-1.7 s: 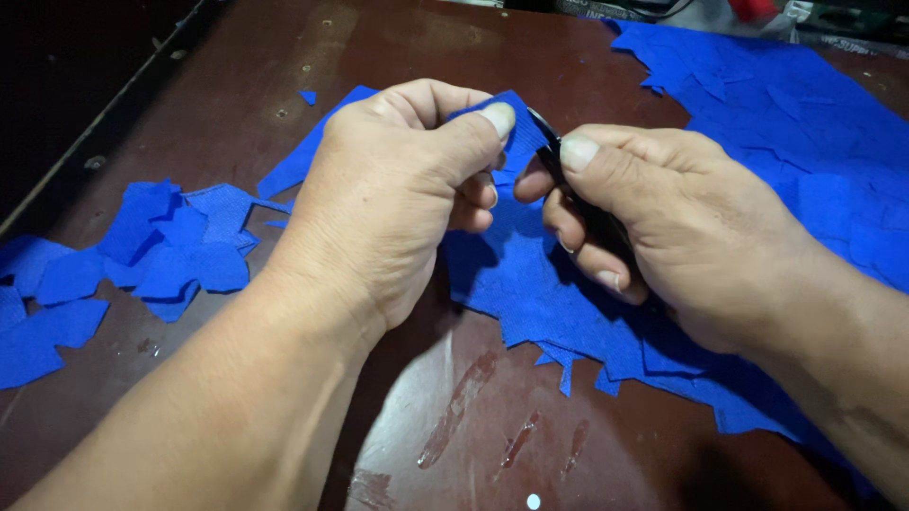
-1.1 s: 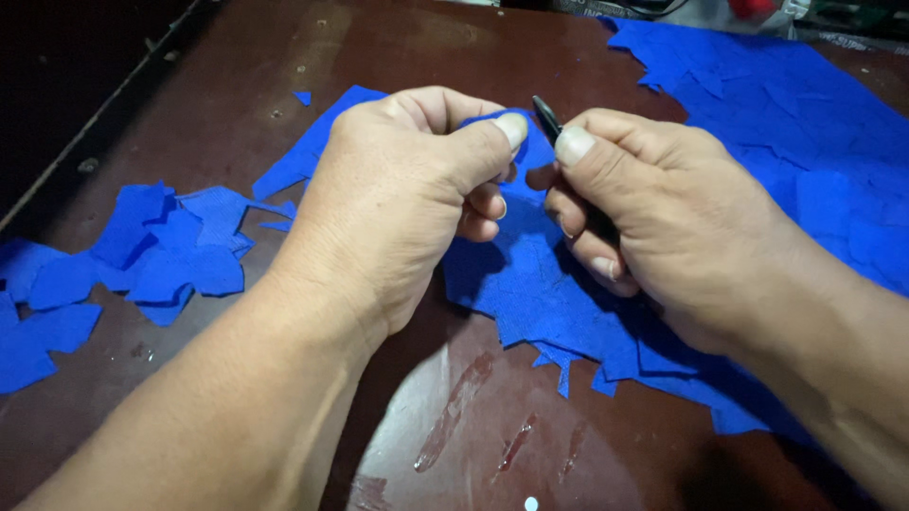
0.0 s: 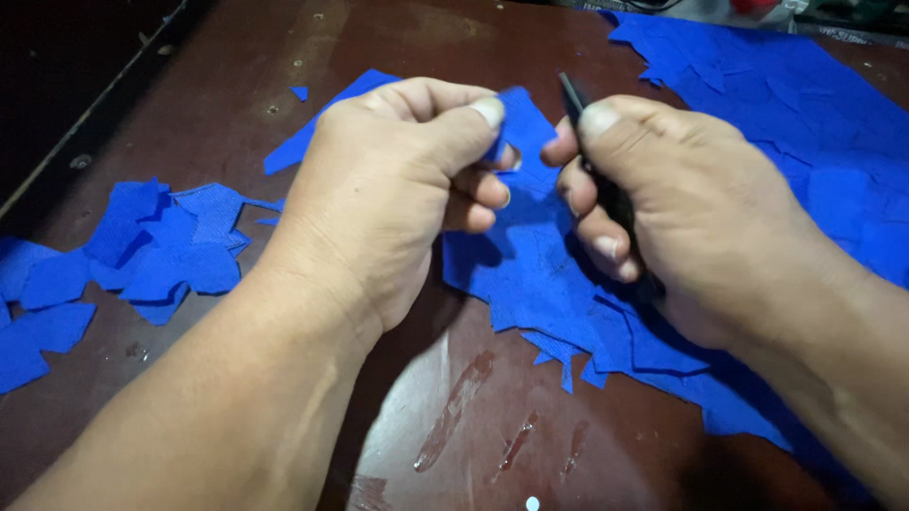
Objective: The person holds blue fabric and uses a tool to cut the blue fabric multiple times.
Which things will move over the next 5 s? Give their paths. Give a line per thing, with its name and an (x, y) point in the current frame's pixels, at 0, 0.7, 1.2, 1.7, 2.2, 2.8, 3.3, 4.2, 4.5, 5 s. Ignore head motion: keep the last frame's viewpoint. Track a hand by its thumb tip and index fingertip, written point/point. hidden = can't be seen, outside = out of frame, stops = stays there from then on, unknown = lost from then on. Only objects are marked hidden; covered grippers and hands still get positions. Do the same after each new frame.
black thread snips: (611, 192) (615, 199) (605, 200) (606, 204) (605, 200) (613, 204) (614, 202) (623, 204) (614, 209) (622, 158)
small notched blue fabric piece: (517, 125) (470, 87) (470, 66) (464, 69) (456, 60) (492, 88) (503, 94) (251, 154) hidden hidden
left hand: (498, 107)/(499, 116) (363, 6)/(470, 57) (475, 94)/(447, 76) (453, 68)/(434, 70) (451, 70)/(440, 75) (468, 79)/(458, 106) (481, 87)/(468, 101) (215, 133)/(235, 96) (18, 179)/(52, 130) (470, 324)/(453, 306)
right hand: (582, 110)/(556, 147) (601, 114)/(546, 148) (591, 119)/(537, 152) (585, 122)/(535, 155) (584, 119)/(533, 149) (591, 119)/(540, 146) (596, 122)/(544, 144) (589, 148)/(552, 132) (580, 156)/(546, 136) (571, 182)/(553, 155)

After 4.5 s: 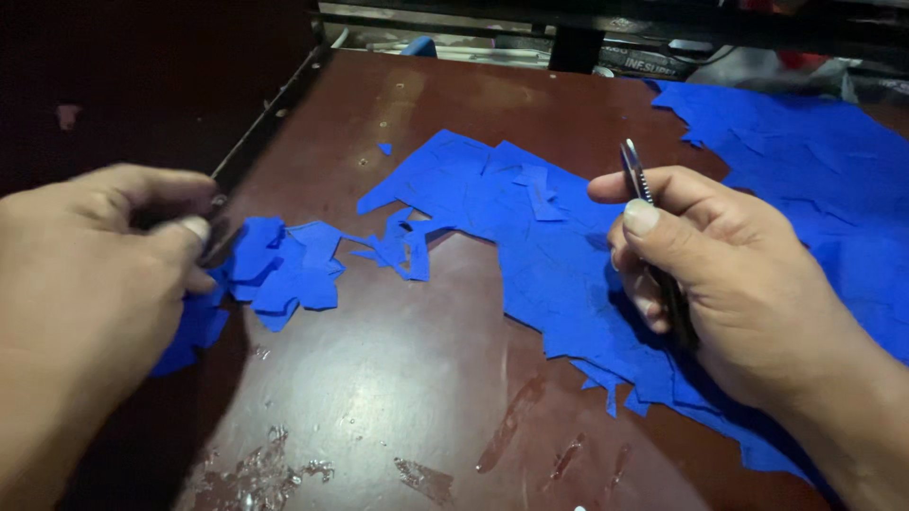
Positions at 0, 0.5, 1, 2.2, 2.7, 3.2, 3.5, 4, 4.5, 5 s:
black thread snips: (656, 258) (663, 216) (664, 229) (751, 226) (796, 211) (873, 214) (872, 191) (800, 244) (761, 282) (707, 333)
large blue fabric sheet: (614, 312) (614, 312) (630, 312) (687, 257) (699, 223) (729, 237) (713, 213) (688, 201) (713, 162) (699, 172)
left hand: (193, 216)/(216, 180) (527, 349)/(513, 334) (426, 229)/(409, 199) (522, 249)/(494, 246) (519, 227)/(526, 213) (560, 151)/(567, 147) (600, 174)/(596, 172) (620, 156)/(593, 156) (619, 135)/(595, 178) (609, 139)/(587, 157)
right hand: (627, 213)/(596, 195) (618, 234)/(602, 210) (615, 268)/(645, 211) (714, 238)/(733, 228) (748, 216)/(766, 218) (798, 183)/(816, 219) (814, 180)/(821, 191) (804, 156)/(726, 196) (775, 215)/(695, 225) (718, 223)/(647, 243)

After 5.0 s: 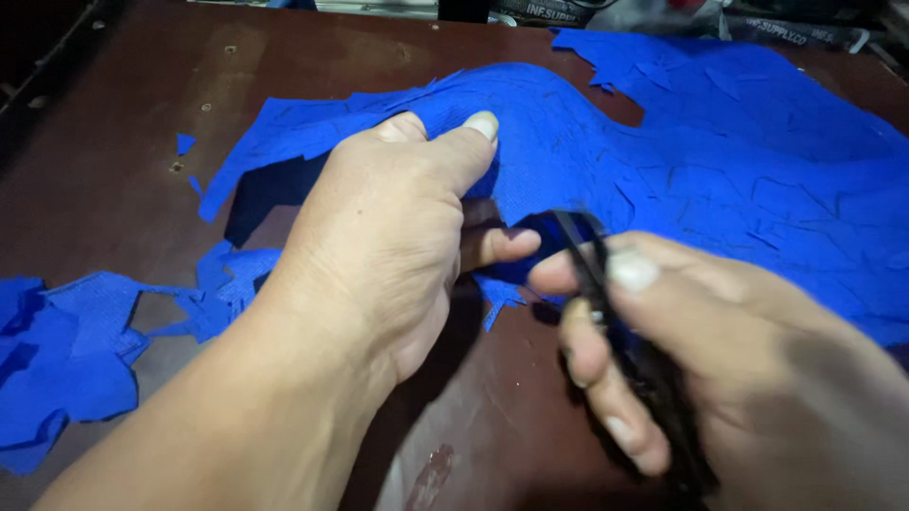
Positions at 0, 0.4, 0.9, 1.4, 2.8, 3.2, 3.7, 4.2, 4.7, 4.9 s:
black thread snips: (635, 362) (621, 333) (603, 322) (617, 315) (610, 313) (620, 311) (621, 316) (621, 308) stops
large blue fabric sheet: (611, 170) (646, 165) (628, 168) (627, 174) (639, 176) (640, 168) (643, 172) (646, 168) stops
left hand: (494, 119)/(468, 149) (518, 150)/(469, 164) (512, 143)/(458, 157) (529, 177)/(472, 173) (547, 185)/(469, 187) (556, 200)/(475, 184) (545, 156)/(494, 199) (551, 167)/(518, 221) (546, 171)/(496, 196) (547, 170)/(502, 197)
right hand: (637, 224)/(557, 249) (612, 219)/(520, 271) (591, 213)/(523, 254) (614, 208)/(536, 260) (590, 201)/(540, 259) (596, 205)/(555, 257) (598, 210)/(554, 255) (597, 200)/(569, 250) stops

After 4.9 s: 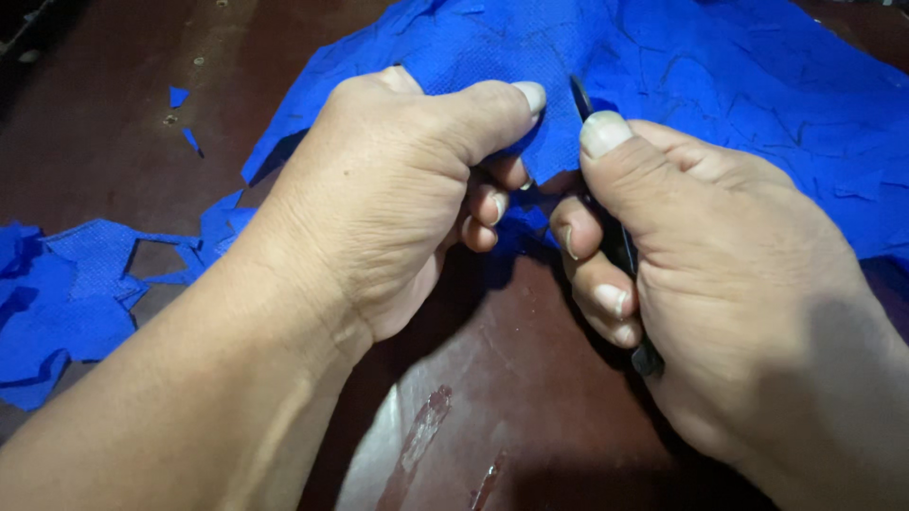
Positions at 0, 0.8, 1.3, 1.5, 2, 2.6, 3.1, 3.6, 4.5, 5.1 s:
black thread snips: (616, 238) (615, 233) (619, 229) (620, 228) (679, 262) (653, 198) (655, 188) (690, 167) (662, 188) (642, 200)
large blue fabric sheet: (646, 78) (647, 78) (652, 74) (653, 74) (650, 87) (645, 91) (648, 97) (609, 216) (579, 187) (550, 203)
left hand: (540, 94)/(493, 124) (547, 106)/(504, 156) (552, 111)/(506, 158) (552, 115)/(507, 153) (529, 99)/(478, 137) (499, 102)/(480, 91) (494, 140)/(473, 133) (510, 95)/(480, 106) (485, 62)/(482, 89) (498, 105)/(483, 77)
right hand: (591, 125)/(567, 183) (588, 119)/(580, 184) (592, 112)/(596, 186) (591, 111)/(594, 183) (644, 122)/(578, 192) (652, 221)/(632, 164) (650, 208)/(629, 157) (630, 89)/(572, 157) (597, 82)/(548, 172) (585, 102)/(539, 187)

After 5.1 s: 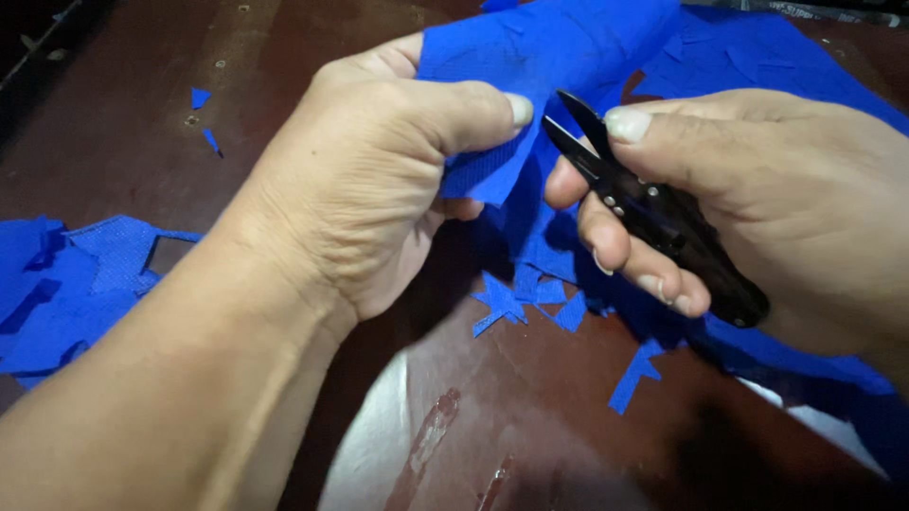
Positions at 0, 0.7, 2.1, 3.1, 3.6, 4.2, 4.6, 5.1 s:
black thread snips: (656, 213) (663, 203) (666, 214) (643, 194) (642, 195) (635, 193) (635, 199) (672, 157)
large blue fabric sheet: (568, 213) (574, 222) (569, 240) (572, 244) (573, 245) (582, 249) (590, 259) (592, 226)
left hand: (522, 117)/(507, 91) (513, 124)/(491, 80) (512, 89)/(477, 70) (547, 128)/(539, 103) (549, 139)/(544, 113) (557, 150)/(535, 115) (559, 172)/(552, 122) (526, 116)/(501, 91)
right hand: (603, 116)/(554, 197) (601, 119)/(550, 195) (602, 122)/(549, 217) (582, 100)/(547, 180) (580, 98)/(559, 181) (573, 103)/(603, 199) (567, 113)/(605, 198) (635, 57)/(579, 130)

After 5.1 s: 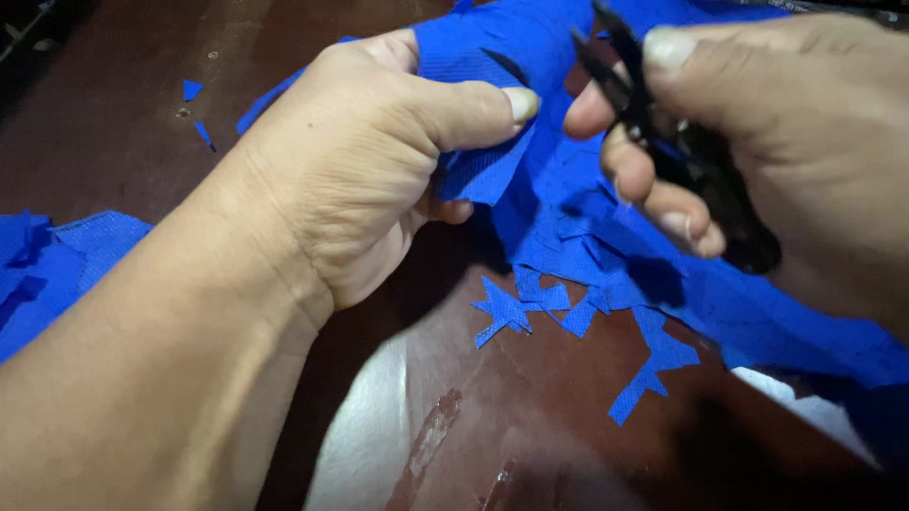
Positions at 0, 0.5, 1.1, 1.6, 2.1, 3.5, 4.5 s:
black thread snips: (679, 149) (694, 207) (664, 125) (631, 74) (610, 151) (668, 137) (627, 98)
large blue fabric sheet: (596, 220) (601, 191) (613, 212) (630, 192) (664, 247) (698, 241) (662, 218)
left hand: (529, 106)/(503, 79) (490, 77)/(467, 75) (488, 79)/(473, 68) (491, 72)/(477, 84) (504, 110)/(499, 116) (525, 126)/(504, 181) (521, 113)/(495, 167)
right hand: (643, 44)/(583, 122) (663, 107)/(623, 169) (605, 37)/(547, 117) (563, 29)/(559, 104) (580, 99)/(579, 164) (575, 92)/(633, 185) (562, 73)/(624, 144)

